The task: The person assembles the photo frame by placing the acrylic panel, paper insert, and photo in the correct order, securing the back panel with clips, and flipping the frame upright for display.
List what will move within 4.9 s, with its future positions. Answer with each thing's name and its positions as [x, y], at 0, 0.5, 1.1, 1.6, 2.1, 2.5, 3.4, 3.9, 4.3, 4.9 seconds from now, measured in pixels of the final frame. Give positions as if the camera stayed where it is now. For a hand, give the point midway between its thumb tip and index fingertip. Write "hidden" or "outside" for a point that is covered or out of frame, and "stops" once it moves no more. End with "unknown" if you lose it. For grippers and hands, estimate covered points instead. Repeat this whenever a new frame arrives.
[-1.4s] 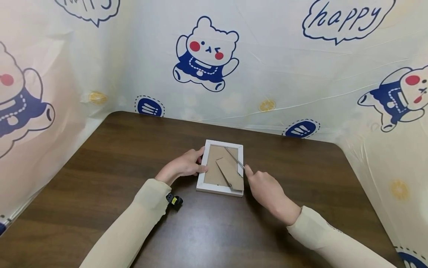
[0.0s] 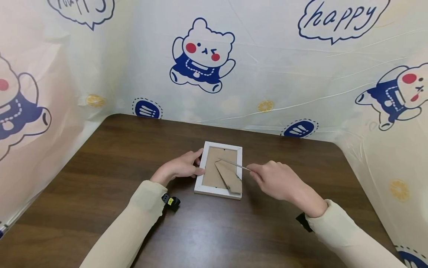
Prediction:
long metal screwdriver with black handle: [244, 168] [235, 174] [233, 175] [231, 178] [229, 183] [227, 188] stops
right hand: [243, 172] [237, 180] [235, 184] [233, 187] [230, 192] [228, 196] [228, 198] [231, 199] [229, 196] [233, 197]

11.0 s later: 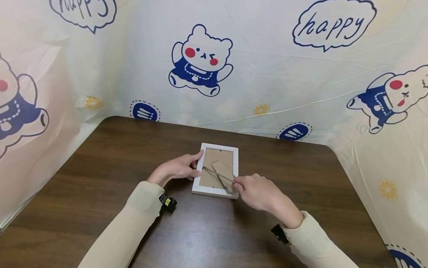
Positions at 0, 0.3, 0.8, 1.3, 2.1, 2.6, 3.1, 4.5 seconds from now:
long metal screwdriver with black handle: [229, 179] [230, 180] [231, 181] [232, 181] [232, 182] [232, 182] [232, 182] [253, 184]
right hand: [227, 189] [228, 189] [228, 190] [228, 189] [230, 192] [230, 192] [230, 191] [257, 192]

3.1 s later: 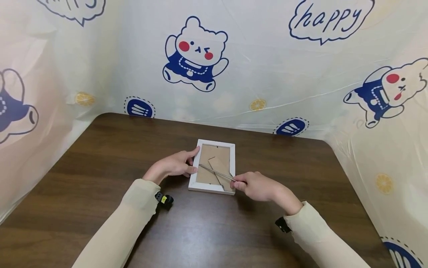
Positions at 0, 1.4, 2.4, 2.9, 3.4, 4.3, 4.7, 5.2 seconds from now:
long metal screwdriver with black handle: [229, 179] [249, 180] [246, 187] stops
right hand: [226, 188] [254, 188] [253, 193] [253, 194] [249, 193] stops

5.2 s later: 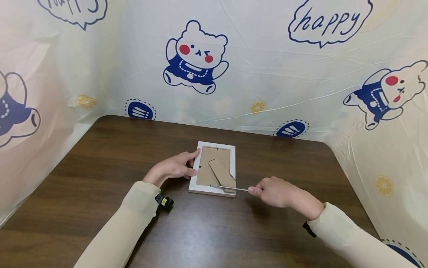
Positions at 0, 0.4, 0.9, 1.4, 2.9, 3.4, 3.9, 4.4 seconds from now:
right hand: [249, 198] [248, 198] [250, 198] [251, 197] [251, 195] stops

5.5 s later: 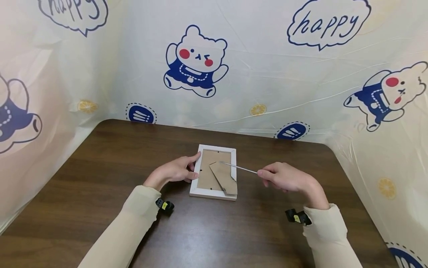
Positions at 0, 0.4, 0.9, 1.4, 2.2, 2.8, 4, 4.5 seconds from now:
long metal screwdriver with black handle: [252, 171] [254, 169] [262, 174] [259, 176] [258, 175] [257, 173] [256, 170] [254, 169]

